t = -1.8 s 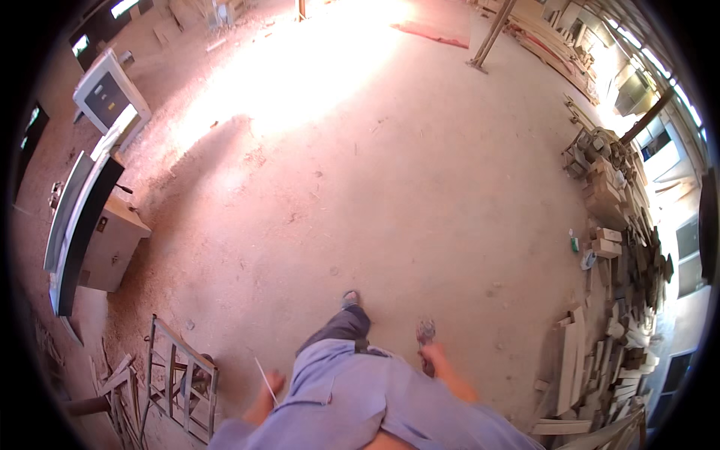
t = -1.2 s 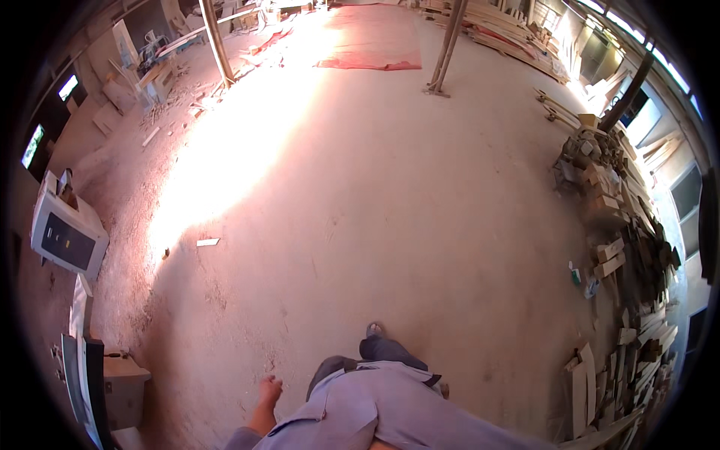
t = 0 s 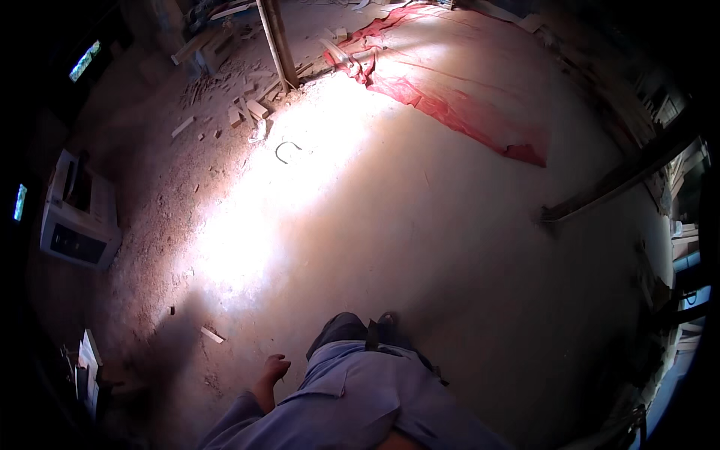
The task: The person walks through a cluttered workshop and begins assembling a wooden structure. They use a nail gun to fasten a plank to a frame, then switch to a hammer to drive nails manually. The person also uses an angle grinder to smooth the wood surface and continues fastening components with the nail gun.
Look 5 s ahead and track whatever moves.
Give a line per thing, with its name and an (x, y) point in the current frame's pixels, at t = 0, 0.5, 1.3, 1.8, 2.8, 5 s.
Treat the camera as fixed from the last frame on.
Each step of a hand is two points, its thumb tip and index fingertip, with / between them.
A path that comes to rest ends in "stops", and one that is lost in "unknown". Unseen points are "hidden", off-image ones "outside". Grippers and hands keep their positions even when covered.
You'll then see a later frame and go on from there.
red pneumatic nail gun: (460, 353) (491, 198) (467, 71) (443, 32) outside outside
left hand: (285, 364)/(280, 359) (307, 210)/(303, 211) (351, 109)/(347, 115) (360, 16)/(358, 19) outside (264, 0)/(263, 3)
right hand: (436, 377)/(437, 378) (474, 211)/(475, 215) (464, 74)/(466, 73) (436, 41)/(439, 43) outside outside

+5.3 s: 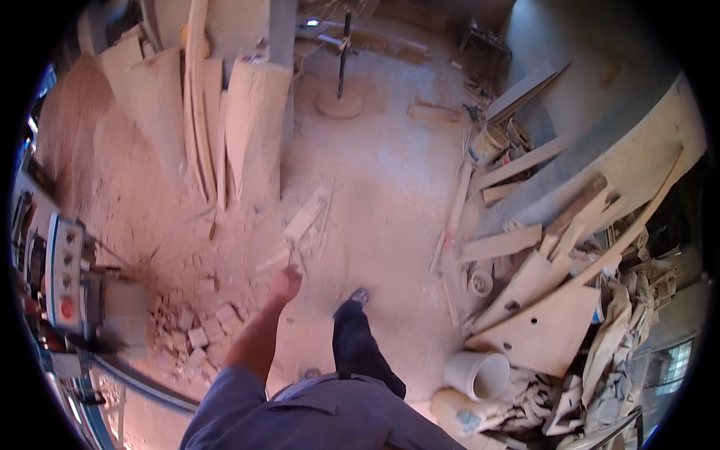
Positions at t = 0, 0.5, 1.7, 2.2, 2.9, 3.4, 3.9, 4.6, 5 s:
red pneumatic nail gun: (442, 376) (457, 258) (457, 103) (448, 77) (438, 50) (435, 47) (432, 28) (438, 26) (442, 20)
white air hose with metal coupler: hidden hidden (375, 57) (375, 57) (375, 57) (375, 57) (389, 64) (430, 46) (431, 39)
left hand: (297, 280)/(297, 275) (284, 283)/(282, 282) (366, 100)/(361, 103) (392, 46)/(389, 49) (380, 46)/(377, 49) (394, 43)/(392, 46) (399, 46)/(394, 48) (424, 27)/(425, 28) (434, 22)/(434, 23)
right hand: (403, 386)/(405, 389) (445, 267)/(446, 264) (453, 107)/(454, 109) (438, 76)/(439, 80) (435, 49)/(437, 52) (430, 47)/(433, 50) (426, 33)/(429, 36) (435, 24)/(436, 26) (439, 19)/(440, 19)

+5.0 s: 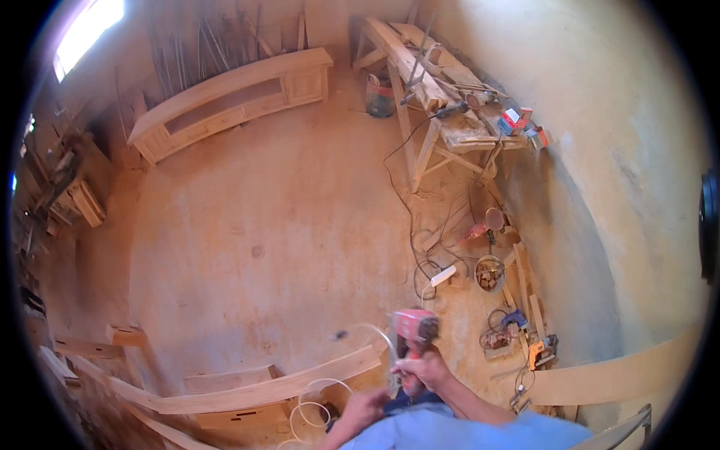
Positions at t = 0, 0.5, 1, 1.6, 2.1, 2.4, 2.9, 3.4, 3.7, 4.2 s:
red pneumatic nail gun: (411, 335) (425, 190) (415, 164) (406, 165) (368, 163) (397, 142) (478, 118) (527, 88) (531, 98) (524, 116)
white air hose with metal coupler: (377, 334) (372, 265) (381, 199) (377, 237) (377, 286) (399, 220) (424, 168) (406, 146) (417, 143) (408, 141)
left hand: (387, 401)/(389, 392) (425, 281)/(425, 283) (339, 186)/(348, 182) (386, 231)/(382, 220) (463, 209)/(453, 195) (501, 118)/(483, 129) (480, 97)/(482, 111) (477, 85)/(480, 99) (486, 91)/(489, 103) (482, 96)/(476, 102)
right hand: (399, 364)/(403, 361) (427, 220)/(425, 218) (428, 185)/(424, 181) (428, 155)/(420, 160) (373, 143)/(368, 145) (398, 126)/(401, 140) (466, 103)/(455, 110) (519, 81)/(519, 89) (527, 93)/(515, 87) (519, 110)/(509, 102)

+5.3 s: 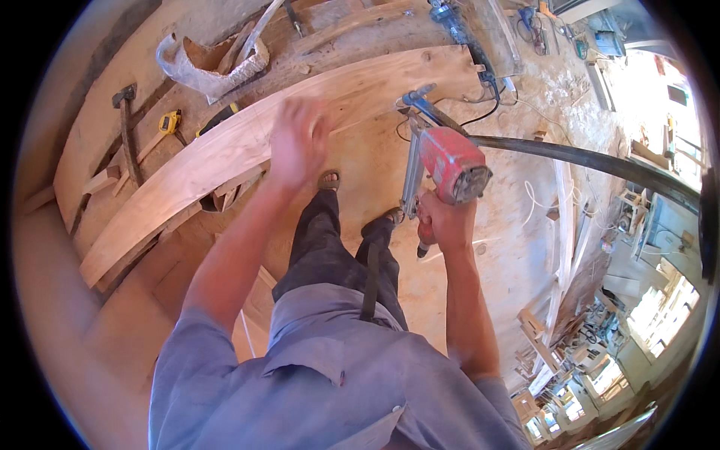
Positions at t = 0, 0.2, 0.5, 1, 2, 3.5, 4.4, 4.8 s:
red pneumatic nail gun: (444, 169) (441, 152) (436, 141) (436, 138) (495, 206) (469, 103) (502, 183) (535, 114)
white air hose with metal coupler: (425, 254) (426, 246) (419, 238) (410, 237) (484, 286) hidden (519, 263) (548, 187)
left hand: (331, 122)/(325, 106) (334, 81)/(321, 59) (338, 84)/(324, 66) (340, 84)/(326, 67) (338, 84)/(326, 71) (329, 79)/(313, 72) (329, 82)/(316, 77) (328, 80)/(315, 71)
right hand: (423, 192)/(427, 201) (424, 177)/(430, 188) (418, 171)/(424, 167) (417, 165)/(425, 169) (487, 224)/(490, 221) (481, 128)/(475, 114) (505, 196)/(501, 189) (532, 129)/(530, 119)

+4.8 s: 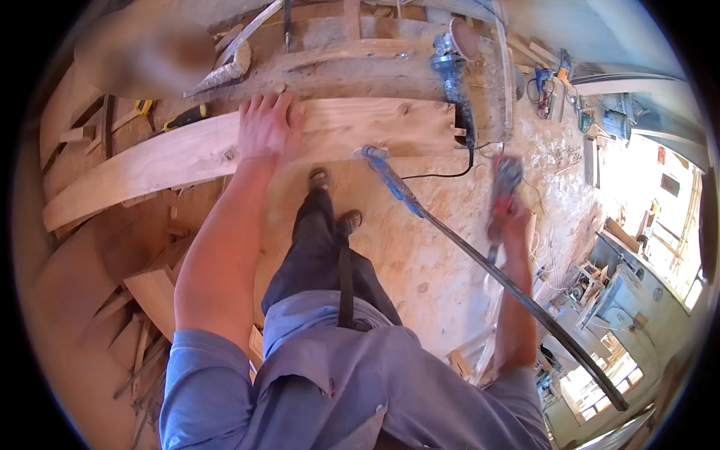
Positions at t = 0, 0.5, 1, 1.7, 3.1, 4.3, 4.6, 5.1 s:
red pneumatic nail gun: (504, 191) (491, 64) (490, 76) stops
white air hose with metal coupler: (489, 270) (497, 226) (502, 181) stops
cut plastic glue jug with stick: (219, 65) (219, 65) (219, 65) (219, 65) outside outside outside hidden
left hand: (296, 109)/(287, 96) (304, 115)/(293, 109) (306, 112)/(297, 109) (253, 155)/(244, 120) outside (275, 127)/(270, 93) (274, 151)/(260, 125) (267, 312)/(260, 298)
right hand: (497, 203)/(499, 192) (498, 83)/(507, 61) (487, 173)/(502, 163) (378, 238)/(401, 222) (410, 242)/(445, 249) (436, 214)/(430, 223) (437, 216)/(439, 216) (371, 291)/(370, 281)

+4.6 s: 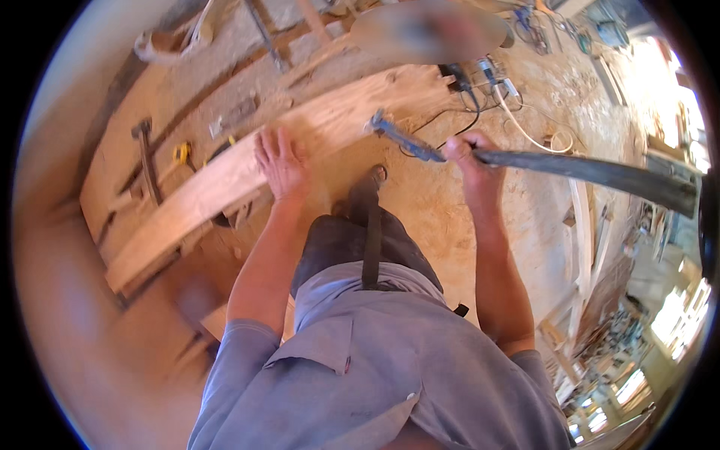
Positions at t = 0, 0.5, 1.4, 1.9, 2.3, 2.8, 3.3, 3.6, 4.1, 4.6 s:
left hand: (304, 147)/(285, 129) (339, 308)/(331, 296) (405, 333)/(398, 329) (389, 353)/(383, 347) (394, 360)/(389, 353) (399, 361)/(396, 354) (404, 358)/(401, 350) (399, 350)/(394, 339) stops
right hand: (453, 146)/(456, 146) (434, 261)/(431, 251) (469, 289)/(466, 282) (465, 340)/(465, 334) (445, 361)/(446, 355) (452, 366)/(452, 361) (443, 363)/(443, 358) (433, 314)/(430, 311) (408, 257)/(410, 250) (430, 287)/(433, 287)

